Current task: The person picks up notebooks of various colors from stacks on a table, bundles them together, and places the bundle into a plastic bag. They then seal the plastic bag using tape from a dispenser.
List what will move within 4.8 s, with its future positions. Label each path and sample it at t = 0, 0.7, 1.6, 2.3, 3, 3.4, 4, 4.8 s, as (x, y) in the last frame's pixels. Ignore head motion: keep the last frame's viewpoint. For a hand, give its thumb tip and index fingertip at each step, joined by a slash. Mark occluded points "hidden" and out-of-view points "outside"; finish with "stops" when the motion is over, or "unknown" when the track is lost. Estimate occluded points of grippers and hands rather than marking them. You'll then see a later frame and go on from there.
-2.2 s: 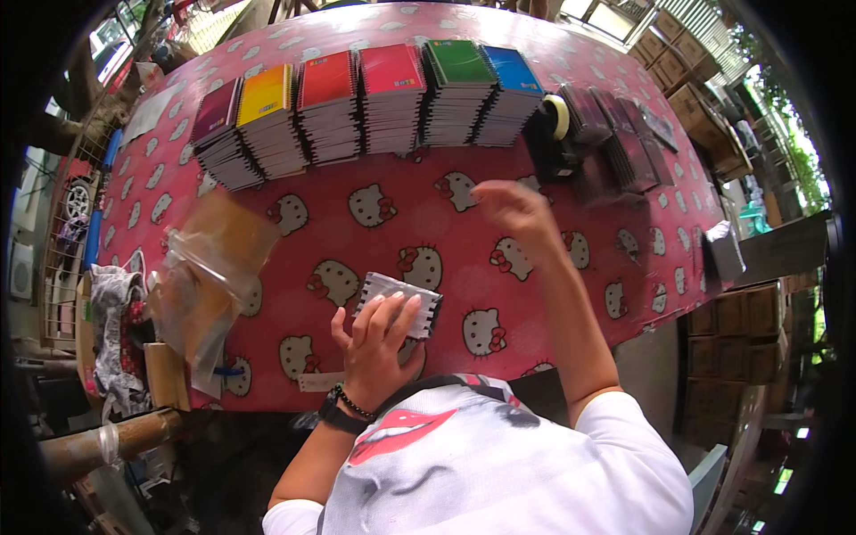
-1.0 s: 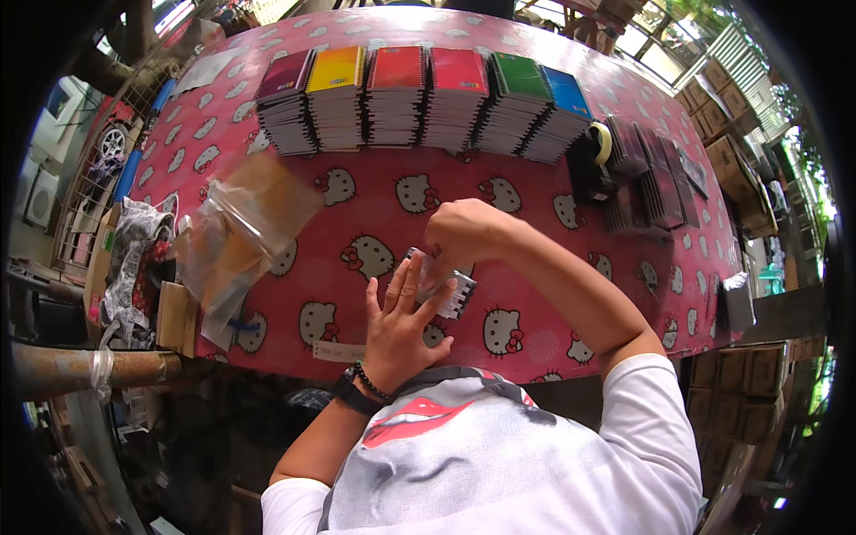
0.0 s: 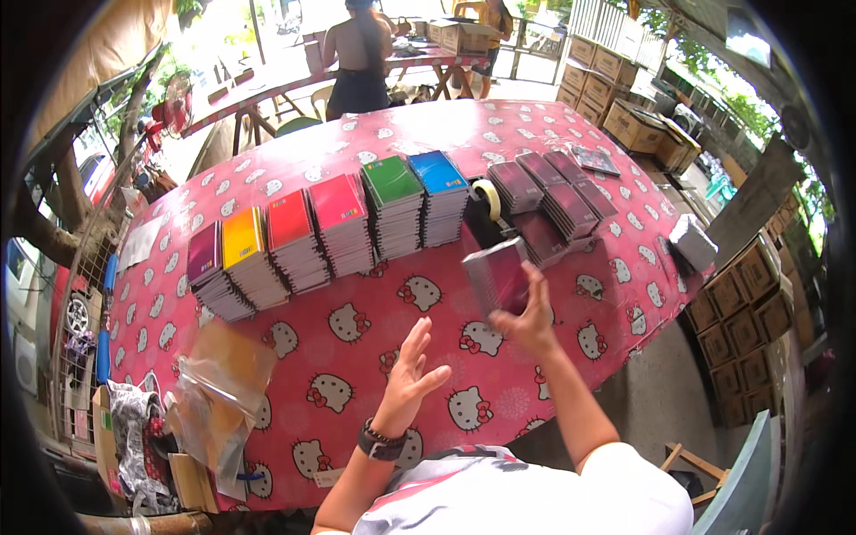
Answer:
plastic-wrapped notebook bundle with purple cover: (498, 277) (540, 222) stops
clear plastic wrapper: hidden (209, 384) (209, 383) (295, 359) (364, 399) (371, 379) (355, 370) (408, 382)
purple spiral notebook: (203, 251) (203, 251) (203, 251) (203, 251) (203, 251) (203, 251) (204, 258) (326, 369)
left hand: (442, 362)/(426, 323) (260, 387)/(255, 384) (205, 370)/(210, 367) (282, 405)/(291, 403) (304, 430)/(285, 421) (377, 388)/(357, 367) (382, 370)/(384, 363) (302, 382)/(313, 357)
right hand: (493, 315)/(527, 262) (508, 258)/(508, 243) (396, 399)/(387, 398) (340, 400)/(325, 381) (405, 385)/(394, 362) (397, 354)/(387, 330) (219, 273)/(216, 269) (331, 331)/(331, 328)

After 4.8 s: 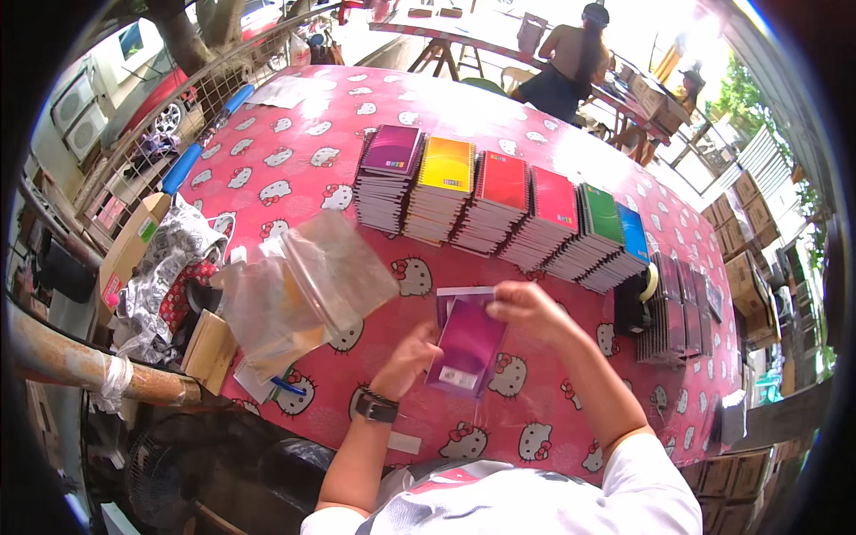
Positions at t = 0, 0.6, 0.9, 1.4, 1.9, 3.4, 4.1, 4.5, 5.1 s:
purple spiral notebook: (468, 344) (477, 374) (477, 372) (475, 380) (465, 337) (467, 337) (453, 334) (458, 337) hidden
yellow spiral notebook: (447, 163) (440, 167) (435, 173) (491, 306) (474, 381) hidden hidden hidden hidden
yellow spiral notebook: hidden hidden hidden (443, 163) (443, 163) (484, 384) (471, 403) (490, 411) (493, 399)
red spiral notebook: (503, 181) (503, 181) (503, 181) (503, 181) (503, 181) (502, 177) (490, 364) (479, 378) (470, 369)
left hand: (427, 338)/(442, 318) (468, 368)/(454, 358) (467, 366)/(454, 355) (452, 351)/(449, 355) (462, 365)/(452, 354) (471, 370)/(454, 360) (434, 335)/(445, 347) (467, 363)/(454, 353) (461, 359)/(451, 352)
right hand: (488, 310)/(485, 305) (455, 196)/(449, 187) (453, 196)/(450, 189) (515, 286)/(508, 283) (461, 204)/(464, 178) (494, 201)/(489, 195) (509, 329)/(503, 310) (494, 386)/(506, 386) (556, 225)/(555, 219)

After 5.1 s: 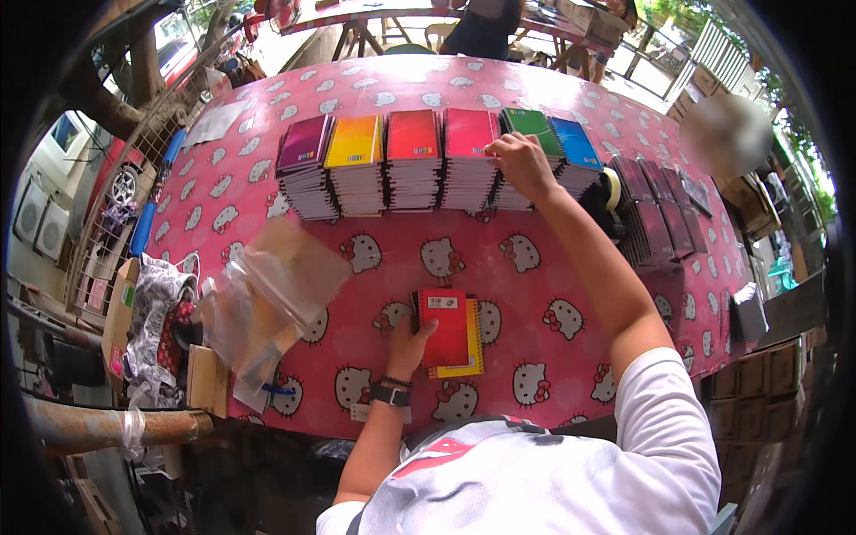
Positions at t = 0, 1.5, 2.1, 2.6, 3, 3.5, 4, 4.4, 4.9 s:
yellow spiral notebook: (471, 350) (458, 369) (466, 370) (471, 372) (453, 374) (451, 371) hidden hidden hidden
red spiral notebook: (444, 326) (423, 297) (424, 295) hidden hidden hidden hidden hidden hidden
pink spiral notebook: (471, 132) (456, 323) (454, 329) (450, 358) (453, 362) (451, 360) (457, 363) hidden hidden
green spiral notebook: (532, 128) (532, 128) (524, 122) (468, 336) (468, 326) (466, 324) (480, 355) hidden hidden
blue spiral notebook: (575, 143) (575, 143) (575, 143) (575, 143) (574, 141) (571, 144) (472, 308) (470, 330) (464, 327)
left hand: (434, 318)/(426, 314) (436, 318)/(427, 309) (437, 326)/(428, 308) (427, 311)/(420, 307) (442, 323)/(430, 309) (440, 322)/(424, 309) (467, 322)/(447, 309) (455, 341)/(433, 281) (464, 339)/(440, 287)
right hand: (490, 159)/(488, 153) (515, 157)/(532, 143) (550, 127)/(547, 116) (446, 321)/(429, 294) (585, 168)/(588, 152) (596, 155)/(597, 131) (485, 341)/(498, 296) (481, 340)/(482, 285) (465, 340)/(472, 285)

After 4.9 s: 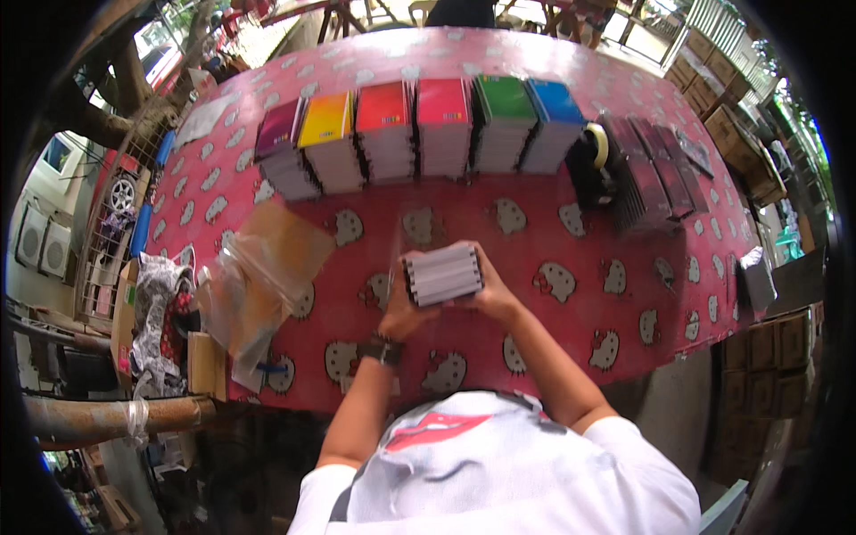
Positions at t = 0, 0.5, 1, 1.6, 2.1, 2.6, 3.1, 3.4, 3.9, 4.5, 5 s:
clear plastic wrapper: (455, 312) (455, 312) (455, 312) (495, 262) (444, 256) (435, 259) (424, 270) (422, 280) (410, 279) (433, 275) (440, 273)
blue spiral notebook: (447, 294) (439, 263) (431, 255) (438, 261) (436, 256) (431, 262) (429, 262) (430, 266) (433, 265) stops
left hand: (449, 306)/(421, 255) (440, 270)/(433, 250) (424, 256)/(408, 256) (424, 271)/(408, 248) (443, 270)/(409, 244) (430, 266)/(401, 252) (376, 290)/(364, 293) (392, 313)/(376, 302) (385, 307)/(364, 293) (408, 323)/(407, 306) (414, 227)/(410, 202)
right hand: (446, 307)/(452, 250) (485, 319)/(480, 270) (499, 316)/(483, 269) (519, 286)/(521, 276) (444, 326)/(435, 315) (451, 260)/(452, 229) (447, 263)/(441, 231) (450, 260)/(432, 229) (440, 265)/(428, 251) (418, 261)/(432, 258) (422, 253)/(432, 259)

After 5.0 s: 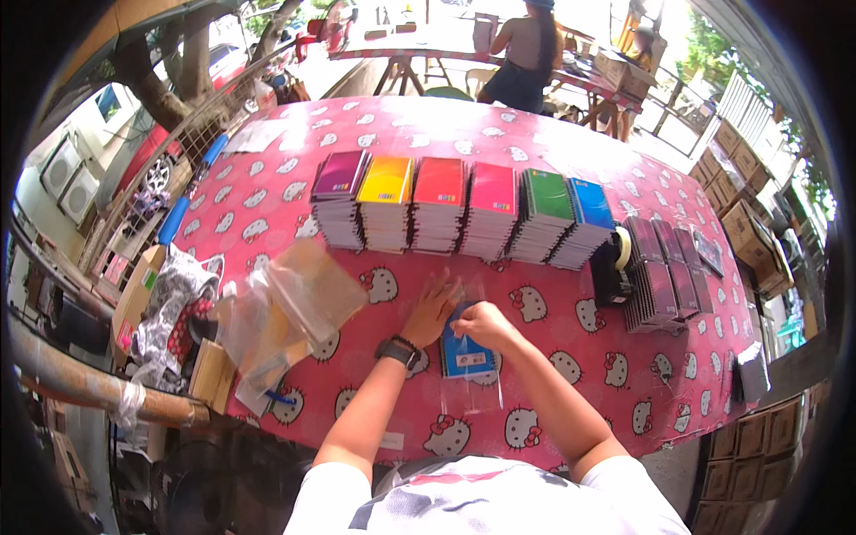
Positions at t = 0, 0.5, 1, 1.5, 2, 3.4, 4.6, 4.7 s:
left hand: (450, 300)/(451, 276) (452, 354)/(449, 324) (466, 358)/(459, 317) (463, 357)/(465, 316) (465, 355)/(465, 314) (467, 365)/(448, 323) (437, 403)/(465, 366) (437, 403)/(465, 366)
right hand: (453, 326)/(460, 332) (476, 368)/(457, 341) (461, 379)/(461, 310) (586, 313)/(585, 312) (627, 274)/(628, 279) (476, 368)/(488, 315) (581, 273)/(581, 268) (602, 269)/(604, 265)

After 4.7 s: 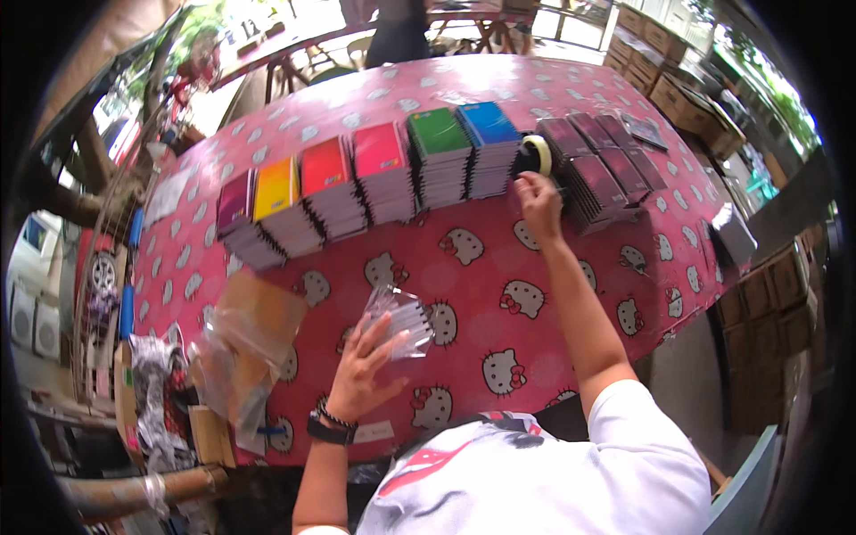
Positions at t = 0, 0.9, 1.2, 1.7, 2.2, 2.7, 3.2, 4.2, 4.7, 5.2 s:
clear plastic wrapper: (397, 321) (402, 314) (399, 313) (400, 311) (405, 325) (403, 331) (408, 328) (413, 323) (440, 296) (412, 323)
blue spiral notebook: (399, 324) (404, 319) (401, 321) (403, 320) (406, 327) (403, 331) (408, 328) (413, 323) (434, 297) (415, 329)
left hand: (405, 379)/(413, 335) (404, 379)/(414, 332) (403, 382)/(410, 331) (415, 346)/(373, 299) (408, 344)/(400, 328) (425, 360)/(398, 325) (443, 372)/(416, 324) (444, 370)/(409, 317) (427, 337)/(365, 272) (401, 319)/(356, 267)
right hand: (528, 182)/(530, 178) (436, 269)/(446, 280) (407, 321)/(431, 293) (418, 289)/(420, 288) (423, 349)/(412, 324) (397, 313)/(398, 307) (561, 179)/(569, 185) (396, 306)/(407, 312) (480, 297)/(476, 283) (418, 290)/(414, 277)

